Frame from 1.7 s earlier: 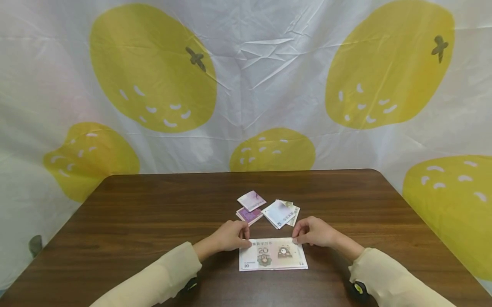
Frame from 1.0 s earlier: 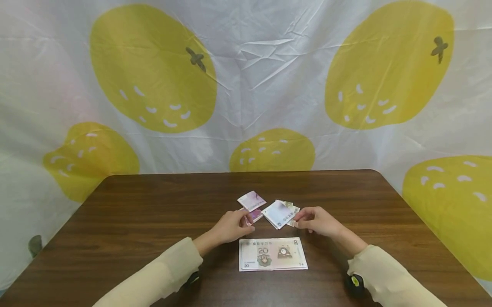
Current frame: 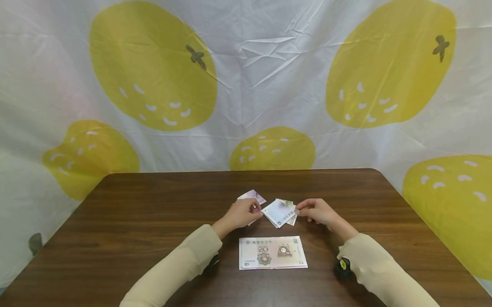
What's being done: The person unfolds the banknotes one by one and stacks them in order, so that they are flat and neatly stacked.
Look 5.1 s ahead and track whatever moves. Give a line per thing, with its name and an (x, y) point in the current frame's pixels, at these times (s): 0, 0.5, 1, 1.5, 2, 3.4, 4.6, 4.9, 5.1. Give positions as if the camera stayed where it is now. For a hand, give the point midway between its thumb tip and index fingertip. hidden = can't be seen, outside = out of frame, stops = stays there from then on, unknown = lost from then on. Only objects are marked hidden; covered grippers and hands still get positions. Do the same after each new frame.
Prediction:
blue 10 banknote: (278, 212) (278, 212) (278, 213) (278, 213) (278, 209) (275, 196) (276, 203) (269, 196) (271, 196)
left hand: (262, 209) (264, 208) (265, 209) (265, 209) (265, 208) (266, 195) (264, 200) stops
right hand: (297, 208) (293, 209) (293, 211) (293, 212) (292, 205) (287, 201) (289, 199) stops

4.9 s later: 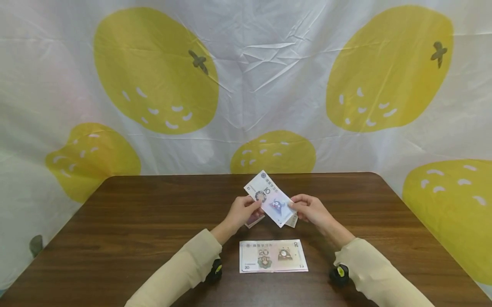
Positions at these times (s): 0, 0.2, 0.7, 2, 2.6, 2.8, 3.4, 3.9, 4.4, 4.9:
blue 10 banknote: (270, 199) (271, 199) (275, 207) (278, 228) (277, 244) (277, 248) (274, 253) stops
left hand: (263, 202) (264, 202) (257, 195) (257, 214) (255, 228) (255, 232) (254, 237) (253, 238) (252, 237) (250, 218)
right hand: (290, 201) (291, 199) (294, 200) (294, 213) (291, 226) (291, 229) (290, 235) (290, 237) (292, 237) (291, 220)

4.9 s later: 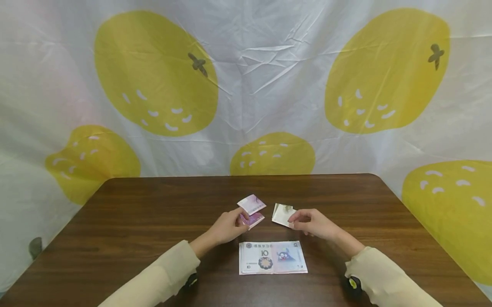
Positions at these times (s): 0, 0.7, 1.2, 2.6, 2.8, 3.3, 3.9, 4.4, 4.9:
light purple 5 banknote: (251, 204) (251, 204) (251, 204) (254, 206) (255, 206) (256, 207) (260, 199) (260, 189) (263, 194)
left hand: (250, 220) (241, 203) (240, 200) (247, 204) (248, 206) (248, 207) (252, 200) (254, 195) (256, 189)
right hand: (290, 221) (290, 202) (283, 199) (268, 202) (267, 203) (269, 203) (272, 193) (273, 192) (276, 197)

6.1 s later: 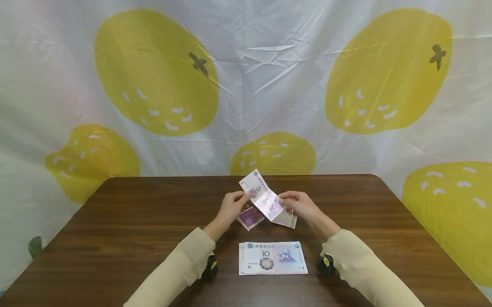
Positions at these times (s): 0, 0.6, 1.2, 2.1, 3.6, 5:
light purple 5 banknote: (261, 195) (267, 204) (271, 218) (275, 251) (273, 257) (274, 257)
left hand: (255, 194) (251, 192) (254, 205) (256, 235) (257, 235) (271, 206)
right hand: (280, 197) (285, 199) (288, 208) (289, 233) (289, 236) (299, 206)

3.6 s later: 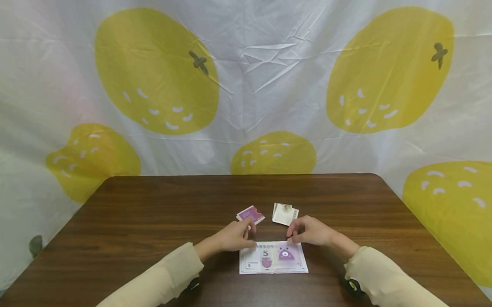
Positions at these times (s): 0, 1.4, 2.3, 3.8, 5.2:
pale green 1 banknote: (285, 214) (285, 214) (284, 216) (285, 199) (284, 197)
left hand: (257, 234) (272, 205) (277, 209) (272, 195) (277, 199)
right hand: (289, 234) (299, 205) (295, 211) (293, 195) (293, 191)

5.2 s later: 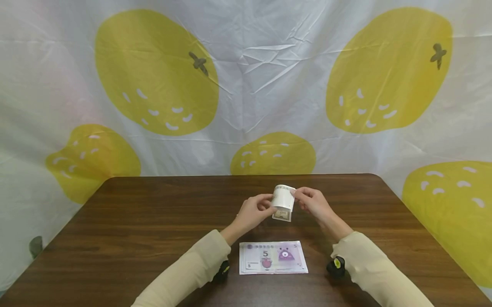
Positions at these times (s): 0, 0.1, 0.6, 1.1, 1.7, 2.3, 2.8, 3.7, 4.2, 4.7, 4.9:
pale green 1 banknote: (283, 197) (283, 197) (275, 192) (272, 191) (275, 204) (275, 216) (276, 227) (276, 251) (275, 256) stops
left hand: (276, 199) (276, 199) (269, 199) (269, 197) (259, 190) (258, 202) (259, 213) (258, 237) (257, 242) stops
right hand: (293, 192) (292, 191) (291, 191) (292, 192) (293, 198) (293, 207) (294, 216) (292, 234) (292, 239) stops

